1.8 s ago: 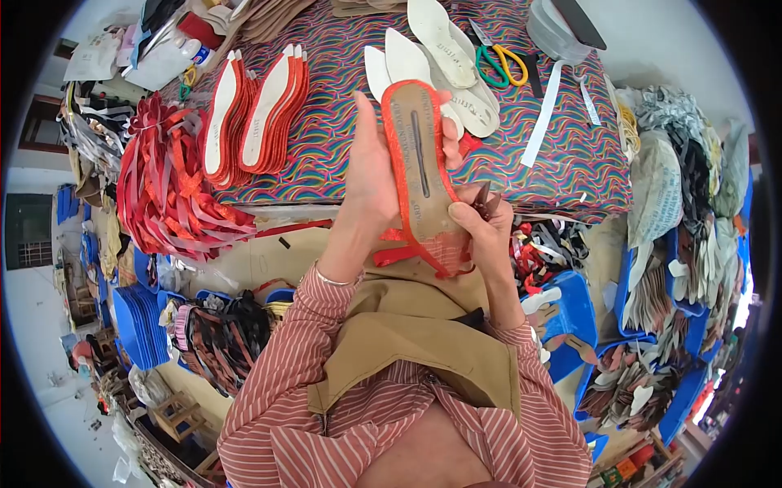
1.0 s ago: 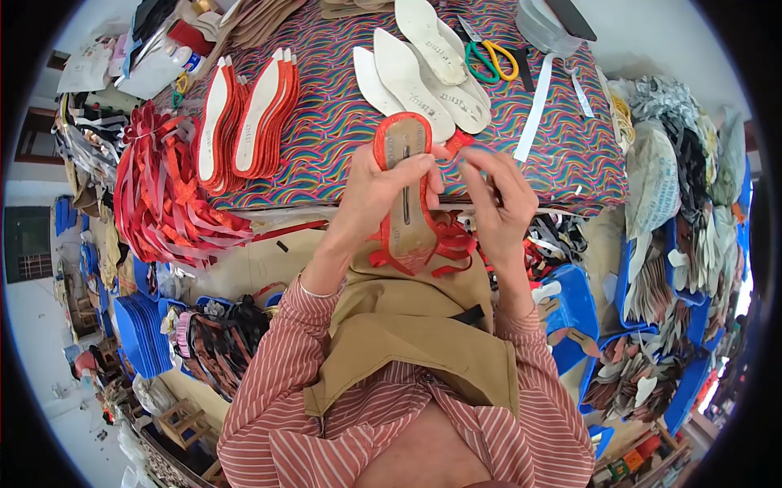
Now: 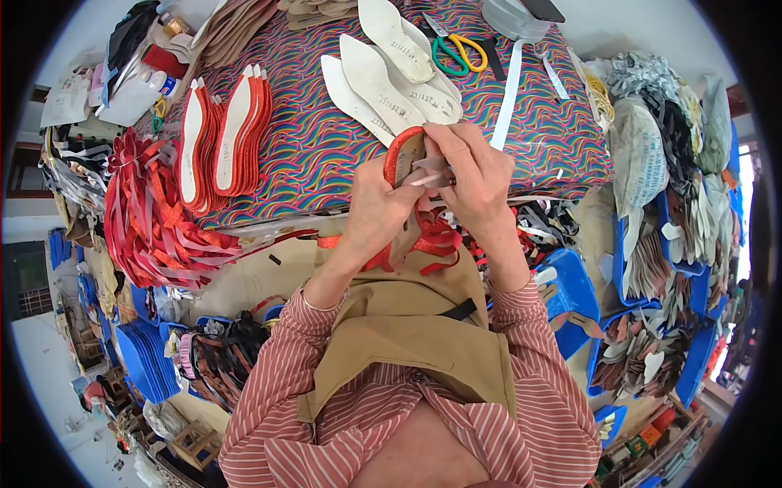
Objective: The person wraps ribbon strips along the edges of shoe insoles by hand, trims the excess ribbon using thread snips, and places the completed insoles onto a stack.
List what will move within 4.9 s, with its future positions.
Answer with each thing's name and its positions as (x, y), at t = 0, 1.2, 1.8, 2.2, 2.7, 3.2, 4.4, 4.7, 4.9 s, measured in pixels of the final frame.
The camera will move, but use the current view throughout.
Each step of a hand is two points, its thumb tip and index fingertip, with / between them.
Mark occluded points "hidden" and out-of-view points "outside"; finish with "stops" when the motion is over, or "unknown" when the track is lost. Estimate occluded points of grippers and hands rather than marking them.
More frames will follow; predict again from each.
ribbon-edged insole: (407, 195) (406, 204) (405, 211) (378, 169) (406, 130) (232, 98) (240, 108) stops
thread snips: (434, 174) (503, 144) (470, 131) (448, 207) (494, 173) (649, 242) hidden hidden hidden
left hand: (422, 183)/(429, 180) (434, 181)/(440, 180) (427, 142)/(439, 168) (353, 75)/(392, 101) (348, 118)/(342, 91) (219, 122)/(213, 112) (238, 132)/(233, 120) (239, 126)/(233, 113) (237, 135)/(230, 122)
right hand: (438, 155)/(434, 128) (449, 140)/(453, 129) (426, 145)/(428, 141) (417, 215)/(421, 226) (462, 179)/(453, 181) (547, 182)/(524, 184) unknown

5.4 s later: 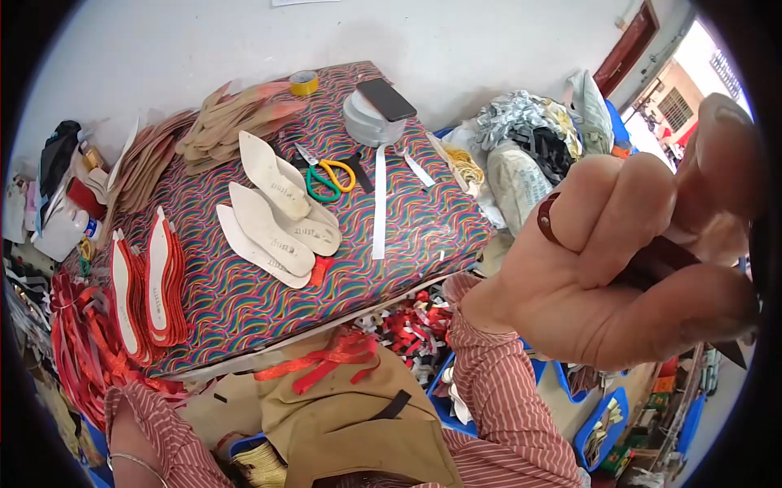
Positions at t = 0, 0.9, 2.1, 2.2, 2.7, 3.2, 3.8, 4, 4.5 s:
thread snips: (678, 274) (652, 326) hidden hidden hidden (377, 316) (448, 283) (470, 272) (516, 246)
red ribbon strip: (332, 357) (332, 357) (332, 357) (332, 357) (320, 365) (341, 353) (366, 297) (388, 318) (391, 306)
right hand: (603, 253)/(617, 200) (601, 252)/(611, 183) (333, 335)/(329, 330) (334, 336)/(332, 331) (336, 355)/(335, 349) (353, 330)/(350, 326) (493, 242)/(494, 233) (526, 231)/(525, 225) (541, 215)/(541, 213)

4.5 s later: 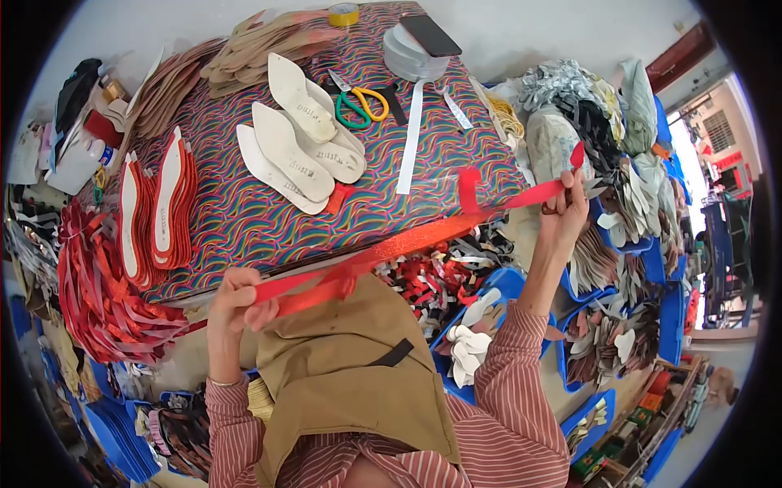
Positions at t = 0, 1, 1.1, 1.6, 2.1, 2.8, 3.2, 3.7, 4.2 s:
thread snips: (552, 205) (388, 240) (368, 245) (449, 221) hidden hidden (341, 242) hidden hidden
red ribbon strip: (409, 242) (321, 299) (346, 270) (359, 258) (335, 264) (321, 255) (313, 240) (350, 191) (349, 189)
left hand: (258, 298)/(264, 303) (327, 271)/(333, 271) (321, 276)/(325, 275) (275, 290)/(279, 287) (286, 281)/(287, 281) (239, 273)/(241, 272) (276, 239)/(273, 239) (302, 114)/(276, 105) (281, 115)/(263, 96)
right hand: (583, 178)/(584, 176) (350, 270)/(339, 260) (353, 272)/(345, 264) (419, 235)/(419, 229) (343, 254)/(339, 242) (397, 242)/(396, 232) (322, 250)/(316, 241) (336, 158)/(335, 162) (337, 155)/(336, 156)

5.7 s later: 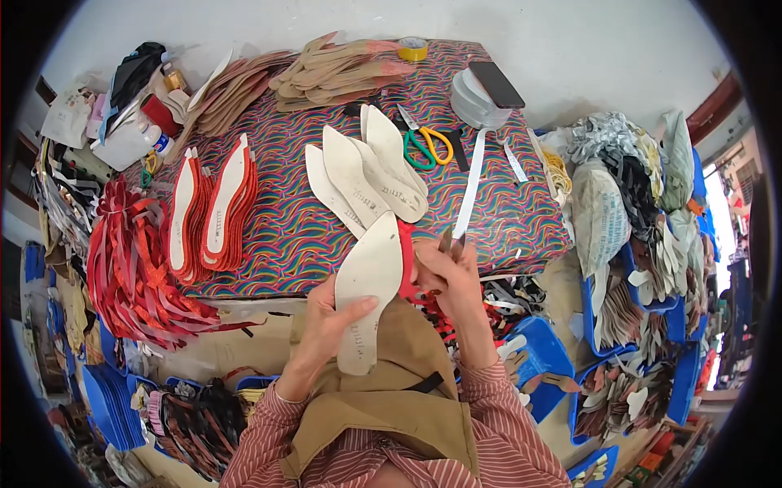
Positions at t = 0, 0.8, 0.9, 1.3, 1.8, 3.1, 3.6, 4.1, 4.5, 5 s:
pointed white insole: (367, 287) (366, 263) (365, 262) (372, 251) (366, 212) (314, 216) (323, 236) (352, 288) (347, 287) (364, 297)
thread snips: (452, 244) (408, 300) (400, 301) hidden hidden hidden hidden (422, 292) (447, 290) (479, 287)
red ribbon strip: (407, 262) (393, 232) (390, 233) (401, 234) (395, 223) (341, 234) (349, 236) (370, 283) (381, 285) (392, 262)
left hand: (371, 306)/(371, 282) (369, 278)/(367, 256) (370, 274)/(368, 253) (383, 262)/(387, 240) (381, 245)/(390, 232) (337, 224)/(349, 224) (357, 249)/(375, 244) (355, 312)/(364, 283) (345, 293)/(349, 279) (390, 293)/(400, 279)
right hand: (417, 259)/(413, 256) (395, 300)/(391, 279) (392, 302)/(387, 276) (397, 300)/(389, 291) (405, 288)/(401, 279) (395, 319)/(387, 300) (420, 280)/(414, 277) (407, 296)/(397, 282) (412, 298)/(410, 295) (432, 297)/(435, 291)

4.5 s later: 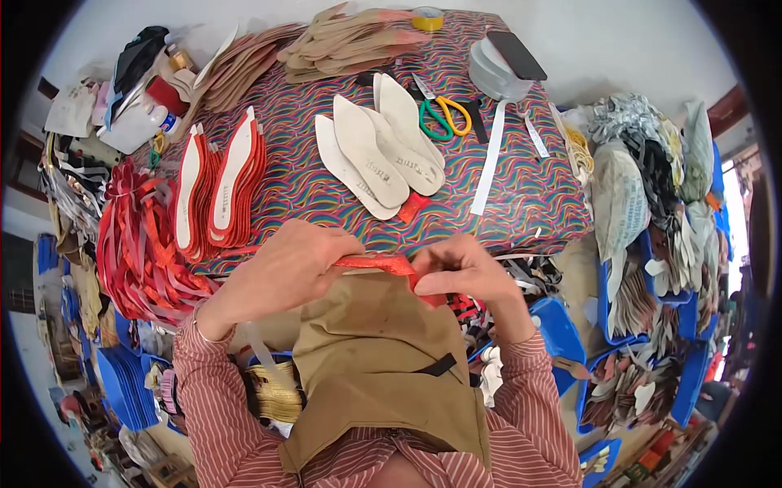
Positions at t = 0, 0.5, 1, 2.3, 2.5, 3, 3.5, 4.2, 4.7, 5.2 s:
pointed white insole: (354, 265) (372, 277) (366, 260) (366, 235) (325, 201) (307, 206) (318, 214) (316, 226) (322, 231) (321, 230)
thread snips: (463, 270) (497, 269) (448, 288) (477, 274) (465, 267) (437, 250) (410, 234) (403, 251) stops
red ribbon strip: (391, 264) (404, 239) (391, 264) (418, 241) (443, 259) (564, 157) (507, 118) (482, 129) (488, 131) (490, 131)
left hand: (353, 272)/(357, 256) (400, 272)/(413, 257) (357, 226)/(376, 215) (388, 233)/(415, 224) (346, 195)/(372, 184) (318, 193)/(330, 180) (331, 201)/(341, 185) (339, 221)/(351, 206) (343, 225)/(357, 212) unknown
right hand: (425, 278)/(423, 275) (447, 277)/(450, 271) (411, 284)/(408, 281) (438, 279)/(439, 278) (494, 280)/(491, 280) (678, 102)/(685, 97) (416, 224)/(405, 221) (397, 251)/(394, 246) (397, 257)/(393, 250) (407, 259)/(403, 255)

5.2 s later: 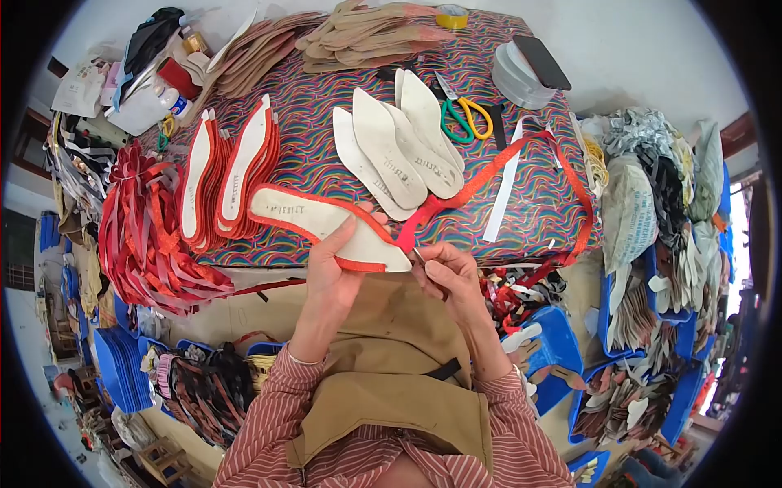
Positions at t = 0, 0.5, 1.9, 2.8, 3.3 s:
pointed white insole: (338, 230) (337, 229) (371, 226) (386, 262) (382, 281)
thread snips: (423, 262) (425, 250) (429, 264) (429, 226) (428, 218)
right hand: (424, 266)/(421, 261) (422, 251)/(417, 249) (414, 265)/(413, 270) (404, 223)/(401, 230) (403, 221)/(413, 236)

